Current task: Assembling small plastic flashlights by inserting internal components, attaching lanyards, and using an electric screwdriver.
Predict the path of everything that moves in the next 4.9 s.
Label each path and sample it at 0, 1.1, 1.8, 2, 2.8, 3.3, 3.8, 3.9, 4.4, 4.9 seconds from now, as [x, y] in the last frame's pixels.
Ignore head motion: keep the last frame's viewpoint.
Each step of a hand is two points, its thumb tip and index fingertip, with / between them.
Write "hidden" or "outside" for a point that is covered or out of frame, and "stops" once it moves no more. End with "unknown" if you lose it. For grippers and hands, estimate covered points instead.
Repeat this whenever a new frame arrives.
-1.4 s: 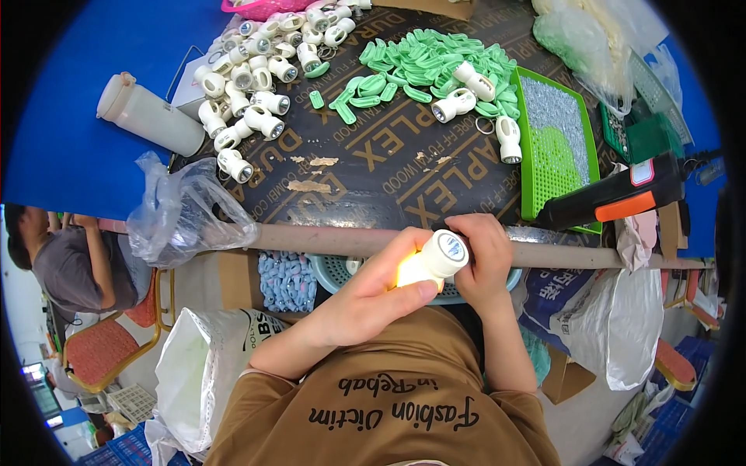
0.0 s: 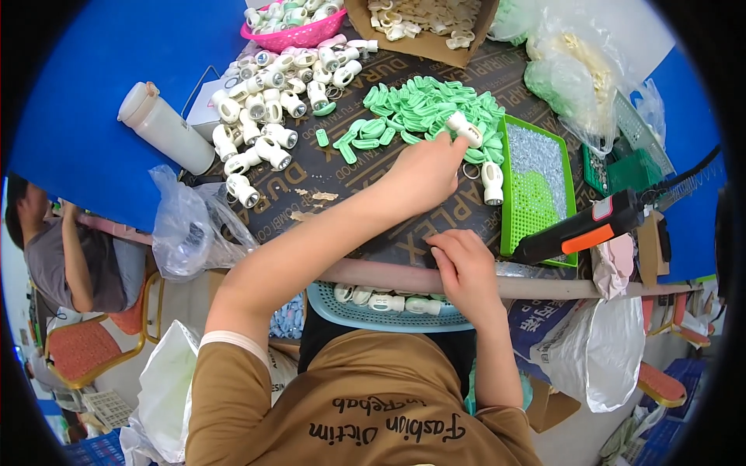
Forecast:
small white plastic flashlight: hidden [333, 200] [411, 259] [409, 261] [400, 263] [398, 262] [418, 261] [420, 261] [422, 259] [429, 258]
green plastic battery cover: hidden hidden [457, 266] [457, 271] [409, 258] [405, 259] [412, 261] stops
black and orange electric screwdriver: [580, 228] [580, 228] [580, 228] [580, 228] [580, 228] [580, 228] [580, 228] [581, 232] [609, 286] [621, 220]
left hand: [452, 178]/[451, 154] [329, 205]/[357, 187] [410, 276]/[411, 246] [402, 277]/[412, 248] [408, 276]/[417, 249] [407, 276]/[417, 246] [413, 274]/[421, 247] [412, 276]/[421, 250] [414, 281]/[413, 263] [411, 278]/[409, 267]
right hand: [437, 251]/[435, 242] [464, 166]/[460, 161] [465, 278]/[466, 269] [464, 279]/[469, 267] [424, 266]/[416, 257] [433, 267]/[413, 257] [589, 269]/[618, 254] [591, 257]/[607, 217] [597, 311]/[607, 261] [634, 218]/[615, 188]

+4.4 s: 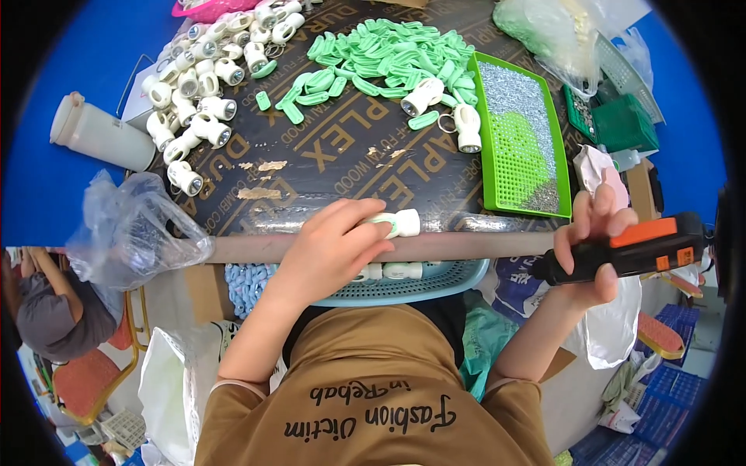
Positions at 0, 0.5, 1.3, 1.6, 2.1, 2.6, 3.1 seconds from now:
black and orange electric screwdriver: [624, 252] [630, 172] [609, 158] [624, 167] [538, 172] [512, 170] [505, 193]
right hand: [608, 279]/[615, 218] [643, 171]/[616, 134] [617, 141]/[597, 125] [654, 175]/[619, 124] [664, 246]/[535, 92] [650, 248]/[505, 101] [622, 292]/[481, 127]

